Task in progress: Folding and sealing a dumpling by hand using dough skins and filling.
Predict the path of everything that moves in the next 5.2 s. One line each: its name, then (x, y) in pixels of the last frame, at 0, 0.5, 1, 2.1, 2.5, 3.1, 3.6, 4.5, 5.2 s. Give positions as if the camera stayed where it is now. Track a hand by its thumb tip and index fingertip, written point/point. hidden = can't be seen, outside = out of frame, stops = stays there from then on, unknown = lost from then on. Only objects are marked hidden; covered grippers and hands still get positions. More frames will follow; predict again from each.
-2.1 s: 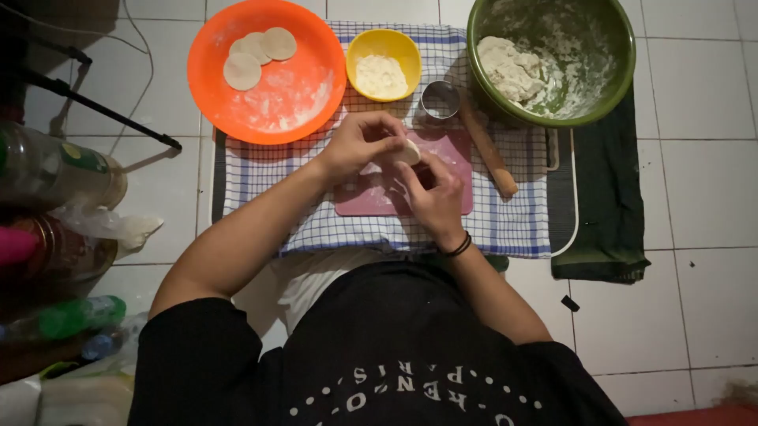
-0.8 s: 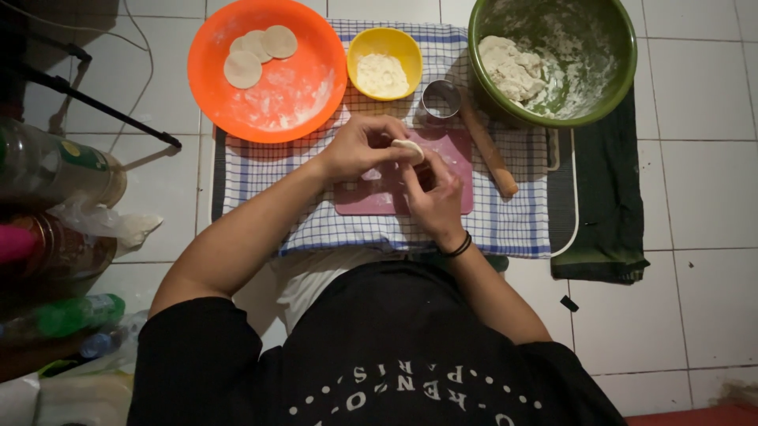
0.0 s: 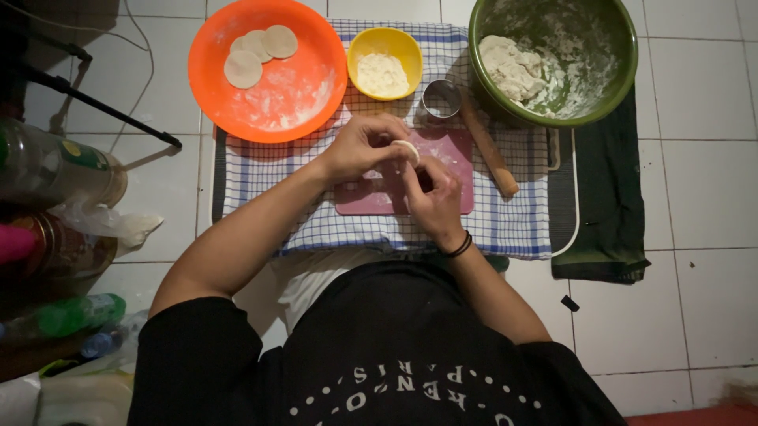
round white dumpling skin: (406, 150) (401, 150) (399, 149) (408, 151) (410, 149) (420, 139) (410, 151) stops
left hand: (410, 155)/(410, 146) (409, 160)/(406, 156) (407, 160)/(409, 151) (405, 145)/(409, 141) (408, 137)/(408, 134) (407, 138)/(408, 133) (412, 144)/(413, 133) stops
right hand: (398, 162)/(401, 172) (397, 163)/(399, 166) (400, 166)/(399, 174) (397, 163)/(401, 167) (404, 158)/(404, 169) (430, 150)/(427, 148) (420, 154)/(421, 152) (419, 153)/(417, 152) (405, 157)/(410, 150)

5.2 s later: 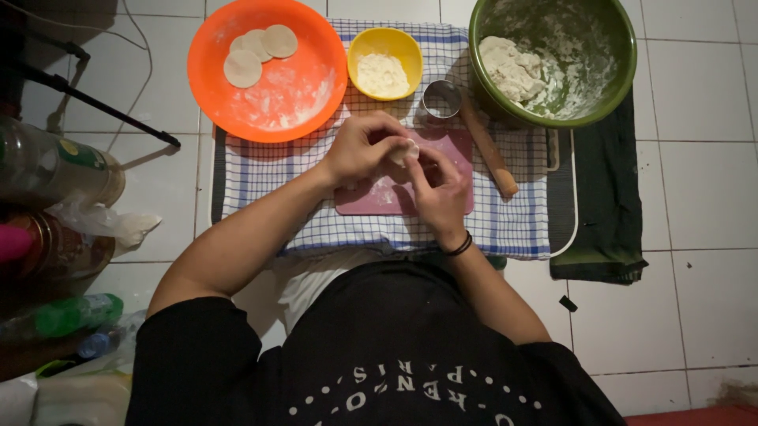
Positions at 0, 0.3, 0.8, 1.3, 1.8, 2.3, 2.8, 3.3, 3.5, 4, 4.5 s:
right hand: (405, 156)/(410, 149) (407, 155)/(410, 153) (408, 155)/(410, 154) (399, 159)/(406, 156) (400, 160)/(405, 166) (397, 165)/(402, 168) (390, 164)/(394, 162) (396, 161)/(400, 169) stops

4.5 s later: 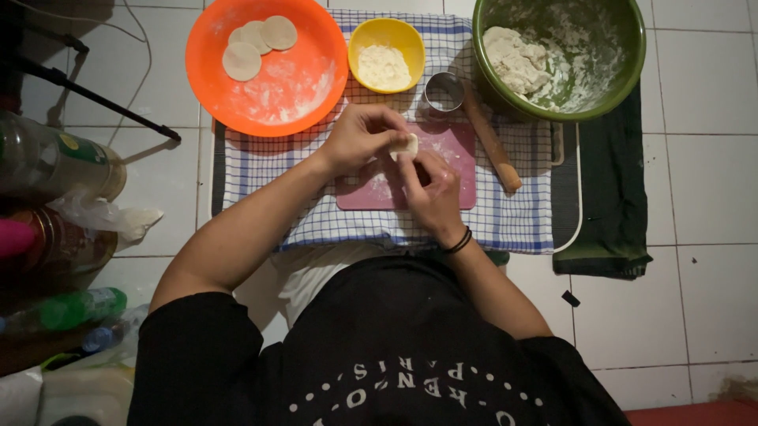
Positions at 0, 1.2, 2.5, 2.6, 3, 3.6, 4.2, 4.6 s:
left hand: (408, 142)/(407, 135) (408, 146)/(407, 137) (413, 153)/(419, 138) (414, 152)/(418, 142) (412, 151)/(414, 141) (409, 156)/(409, 151) (407, 130)/(411, 115) (408, 142)/(415, 130)

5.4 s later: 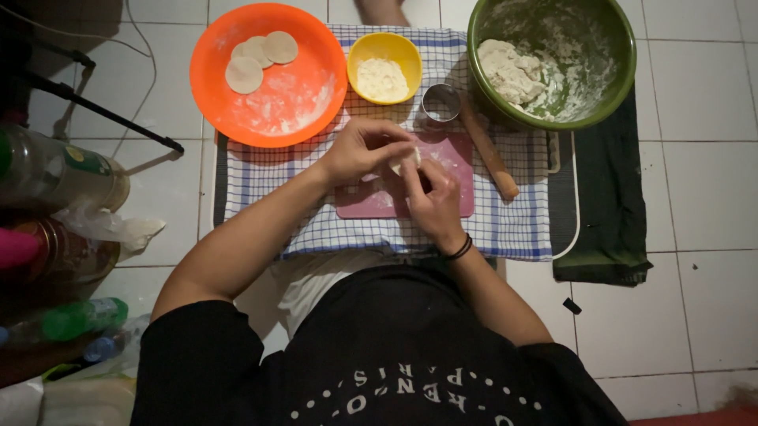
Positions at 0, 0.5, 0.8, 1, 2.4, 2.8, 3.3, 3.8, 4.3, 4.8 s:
round white dumpling skin: (405, 160) (401, 165) (404, 163) (405, 164) (409, 159) (410, 162) (407, 154) (398, 127) (394, 133) (394, 137)
left hand: (410, 154)/(414, 144) (409, 162)/(413, 155) (412, 157)/(418, 148) (411, 157)/(421, 149) (413, 152)/(418, 145) (413, 158)/(421, 145) (407, 141)/(410, 143) (397, 112)/(394, 104) (396, 117)/(396, 110) (397, 129)/(395, 120)
right hand: (402, 162)/(402, 177) (400, 166)/(403, 179) (400, 165)/(403, 177) (400, 166)/(404, 175) (398, 168)/(401, 171) (401, 167)/(403, 174) (402, 164)/(405, 171) (399, 134)/(398, 147) (391, 137)/(402, 155) (393, 140)/(404, 156)

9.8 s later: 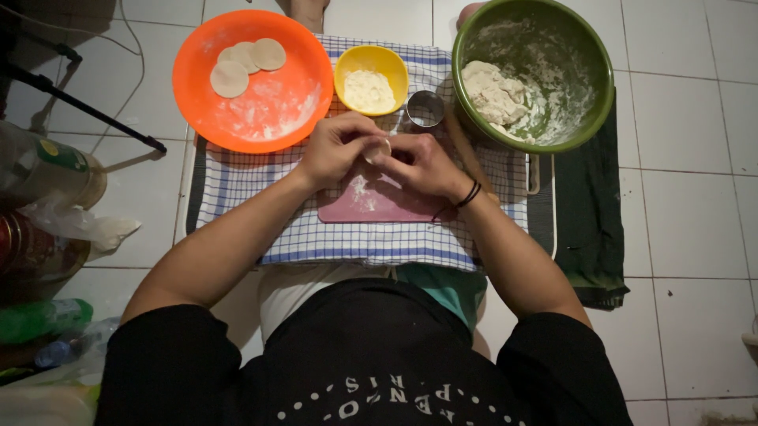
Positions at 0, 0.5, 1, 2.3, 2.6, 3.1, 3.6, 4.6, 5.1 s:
left hand: (383, 140)/(385, 135) (384, 142)/(384, 134) (387, 140)/(389, 128) (382, 139)/(381, 136) (389, 150)/(388, 138) (387, 142)/(385, 136) (384, 144)/(382, 145) (392, 159)/(389, 150) (387, 145)/(384, 137)

